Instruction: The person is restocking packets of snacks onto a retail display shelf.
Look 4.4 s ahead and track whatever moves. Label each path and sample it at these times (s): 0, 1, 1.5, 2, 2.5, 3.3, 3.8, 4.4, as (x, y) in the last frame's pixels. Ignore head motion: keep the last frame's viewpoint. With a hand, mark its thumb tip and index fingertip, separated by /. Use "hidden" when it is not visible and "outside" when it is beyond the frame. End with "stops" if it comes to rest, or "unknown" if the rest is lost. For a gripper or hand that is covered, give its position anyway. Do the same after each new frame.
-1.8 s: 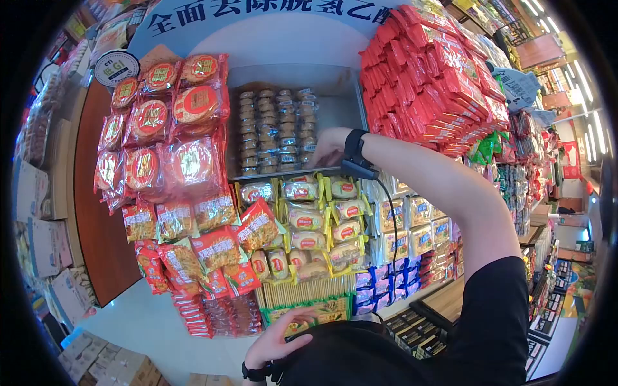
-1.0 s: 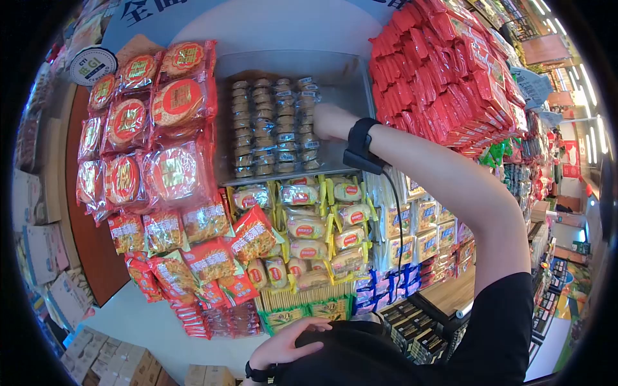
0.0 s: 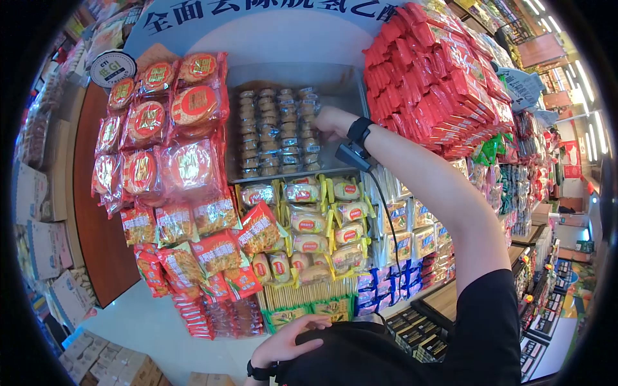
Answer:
left hand: (322, 343)/(327, 318) (323, 342)/(327, 317) (329, 362)/(327, 338) outside/(361, 385) outside/(364, 382) outside outside outside
right hand: (307, 125)/(312, 130) (301, 121)/(306, 122) (322, 123)/(325, 127) (490, 335)/(492, 301) (442, 358)/(444, 348) (314, 385)/(311, 385) outside outside

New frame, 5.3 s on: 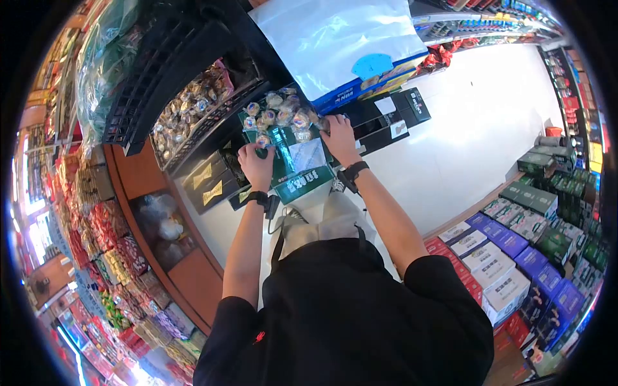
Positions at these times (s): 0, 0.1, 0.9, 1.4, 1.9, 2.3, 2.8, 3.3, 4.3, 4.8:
bunch of clear-wrapped round pastries: (263, 141) (263, 141) (310, 137) (291, 147) (287, 149) (286, 147) (274, 151) (284, 148) stops
left hand: (271, 148)/(256, 144) (271, 145)/(257, 141) (312, 145)/(303, 128) (291, 157)/(282, 139) (293, 156)/(281, 140) (288, 158)/(282, 138) (282, 154)/(268, 143) (281, 147)/(277, 143) (275, 147)/(273, 144) (282, 151)/(274, 144)
right hand: (321, 133)/(327, 118) (321, 132)/(328, 118) (312, 142)/(324, 132) (286, 153)/(295, 136) (327, 127)/(331, 115) (324, 121)/(330, 113) (281, 148)/(286, 144) (330, 139)/(327, 132) (278, 159)/(281, 141) (287, 164)/(288, 146)

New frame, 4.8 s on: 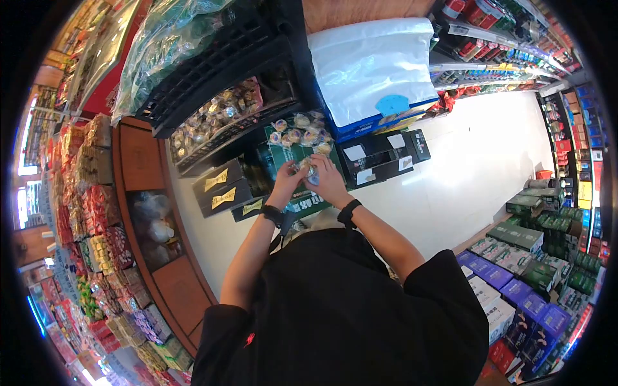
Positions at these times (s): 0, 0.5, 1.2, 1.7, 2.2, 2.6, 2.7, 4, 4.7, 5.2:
left hand: (305, 167)/(295, 161) (299, 161)/(292, 161) (297, 161)/(297, 157) (305, 164)/(295, 161) (303, 169)/(294, 164) (308, 174)/(299, 167) (306, 176)/(296, 168) (312, 213)/(299, 203) (288, 225)/(288, 222) (261, 228)/(267, 221)
right hand: (308, 180)/(314, 163) (319, 157)/(332, 148) (306, 179)/(303, 159) (325, 155)/(331, 132) (323, 162)/(335, 153) (327, 176)/(338, 161) (322, 179)/(332, 164) (313, 206)/(312, 200) (320, 209)/(323, 200) (322, 213)/(323, 207)

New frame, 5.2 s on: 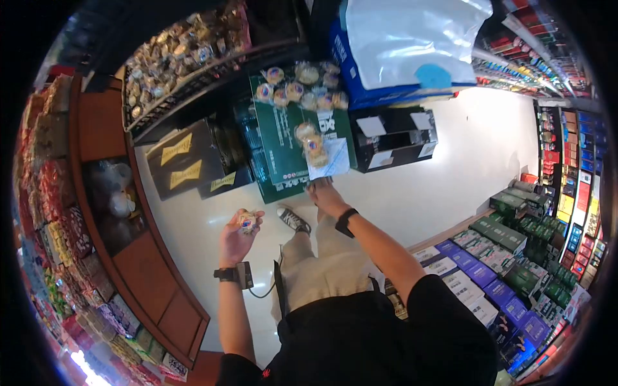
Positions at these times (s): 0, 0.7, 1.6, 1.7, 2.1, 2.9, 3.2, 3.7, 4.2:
bunch of clear-wrapped round pastries: (311, 144) (308, 147) (303, 136) (302, 139) (284, 144) (151, 318) (150, 355) (136, 372) (129, 371)
left hand: (237, 222)/(245, 210) (294, 160)/(302, 124) (290, 139)/(297, 128) (287, 140)/(294, 129) (268, 170)/(259, 141) (154, 342)/(135, 330) (153, 371)/(141, 369) (139, 383)/(137, 381) (134, 382)/(133, 379)
right hand: (313, 196)/(314, 188) (314, 172)/(328, 146) (306, 149)/(312, 114) (305, 149)/(313, 113) (285, 153)/(283, 119) (148, 329)/(140, 316) (143, 361)/(137, 350) (119, 376)/(127, 371) (114, 372)/(127, 377)

